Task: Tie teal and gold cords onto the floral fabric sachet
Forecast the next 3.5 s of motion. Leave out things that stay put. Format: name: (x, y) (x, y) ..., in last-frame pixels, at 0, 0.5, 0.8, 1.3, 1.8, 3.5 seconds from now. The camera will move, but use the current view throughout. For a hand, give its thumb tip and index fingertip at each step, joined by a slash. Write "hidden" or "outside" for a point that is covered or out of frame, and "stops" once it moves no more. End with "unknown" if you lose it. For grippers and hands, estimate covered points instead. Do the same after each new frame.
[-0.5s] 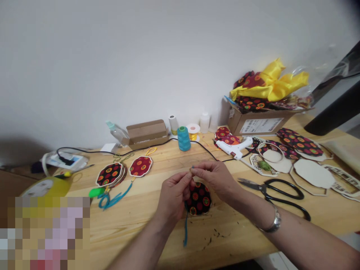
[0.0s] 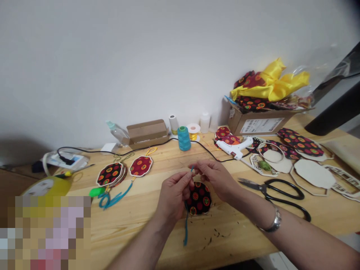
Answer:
teal cord bundle: (186, 215) (186, 215) (198, 170) (198, 164) (193, 173) (189, 207)
left hand: (193, 173)/(195, 179) (195, 174)/(197, 181) (197, 177)/(200, 178) (189, 173)/(193, 174) (193, 172)/(203, 182) (191, 173)/(192, 176)
right hand: (195, 161)/(190, 171) (193, 169)/(197, 174) (200, 159)/(198, 165) (216, 145)/(214, 152) (202, 161)/(203, 167) (193, 218)/(201, 221)

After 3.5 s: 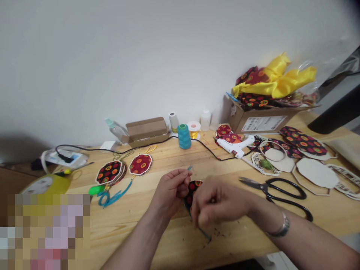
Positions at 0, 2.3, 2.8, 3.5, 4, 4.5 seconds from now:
teal cord bundle: (188, 207) (188, 211) (185, 212) (186, 214) stops
black-handled scissors: (271, 191) hidden hidden (212, 183) stops

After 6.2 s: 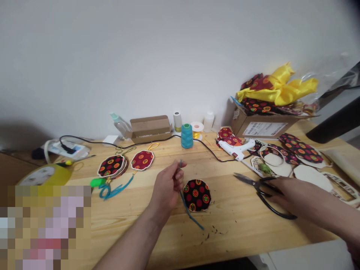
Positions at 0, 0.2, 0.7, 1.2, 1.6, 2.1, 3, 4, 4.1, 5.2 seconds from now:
black-handled scissors: (255, 184) (263, 186) stops
left hand: (180, 160)/(185, 164) (178, 161)/(185, 164) (184, 166)/(186, 165) (187, 164)/(188, 168) (188, 166)/(190, 168) (187, 166)/(187, 168) (188, 167)/(188, 169) (191, 167)/(194, 167) (190, 167)/(194, 167) (190, 166)/(191, 169)

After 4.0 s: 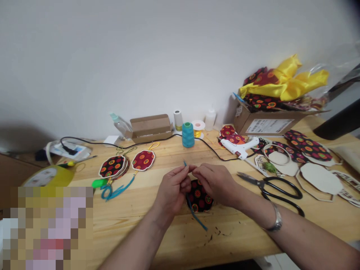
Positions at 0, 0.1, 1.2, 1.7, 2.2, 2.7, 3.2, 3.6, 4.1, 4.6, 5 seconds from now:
teal cord bundle: (190, 207) (190, 207) (190, 207) (191, 207) (191, 208) (191, 208) (192, 208) (192, 208) (192, 208) (205, 161) (203, 161)
left hand: (192, 167)/(196, 168) (192, 167)/(196, 167) (192, 167)/(193, 169) (197, 169)/(201, 172) (199, 172)/(204, 176) (201, 172)/(202, 178) (201, 173)/(202, 181) (203, 179)/(206, 185) (201, 173)/(204, 180) (196, 169)/(199, 177) (187, 166)/(186, 160)
right hand: (197, 175)/(196, 178) (197, 174)/(196, 178) (198, 169)/(195, 167) (196, 166)/(196, 169) (196, 168)/(198, 172) (200, 158)/(195, 166) (197, 170)/(194, 171) (199, 177)/(194, 175) (199, 166)/(202, 170) (219, 145)/(223, 152) (218, 144)/(221, 150)

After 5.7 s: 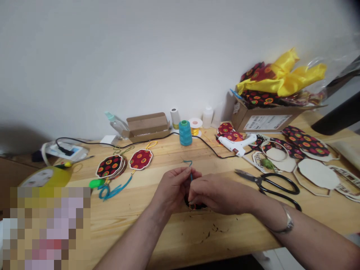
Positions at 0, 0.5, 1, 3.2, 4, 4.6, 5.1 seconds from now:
teal cord bundle: (191, 177) (190, 186) (185, 198) (175, 198) (176, 200) (176, 201) (182, 202)
left hand: (194, 169)/(196, 174) (188, 167)/(189, 169) (187, 164)/(187, 166) (175, 163)/(178, 164) (178, 163)/(180, 166) (184, 165)/(184, 171) (196, 172)/(199, 177)
right hand: (196, 199)/(192, 207) (199, 224)/(199, 232) (191, 185)/(189, 181) (254, 106)/(261, 104) (182, 128)/(180, 114) (176, 181)/(172, 160) (199, 148)/(205, 154)

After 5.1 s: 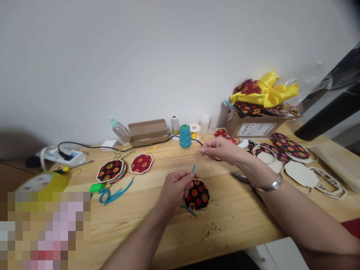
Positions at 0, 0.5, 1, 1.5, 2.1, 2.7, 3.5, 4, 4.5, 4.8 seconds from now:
black-handled scissors: (247, 181) (247, 181) (257, 184) (239, 187) (215, 176) (213, 175) (212, 174) (212, 175) (214, 199) (245, 189)
left hand: (197, 173)/(199, 178) (195, 171)/(197, 175) (192, 169)/(195, 173) (191, 169)/(193, 173) (189, 167)/(191, 171) (194, 170)/(196, 174) (196, 170)/(197, 174) (196, 170)/(197, 173) (185, 164)/(187, 167) (186, 164)/(187, 167)
right hand: (199, 151)/(204, 157) (234, 170)/(234, 174) (262, 188)/(260, 184) (236, 203)/(230, 191) (210, 182)/(219, 193) (208, 179)/(218, 192) (207, 182)/(217, 189) (207, 181)/(217, 189) (220, 228)/(220, 206) (248, 202)/(251, 195)

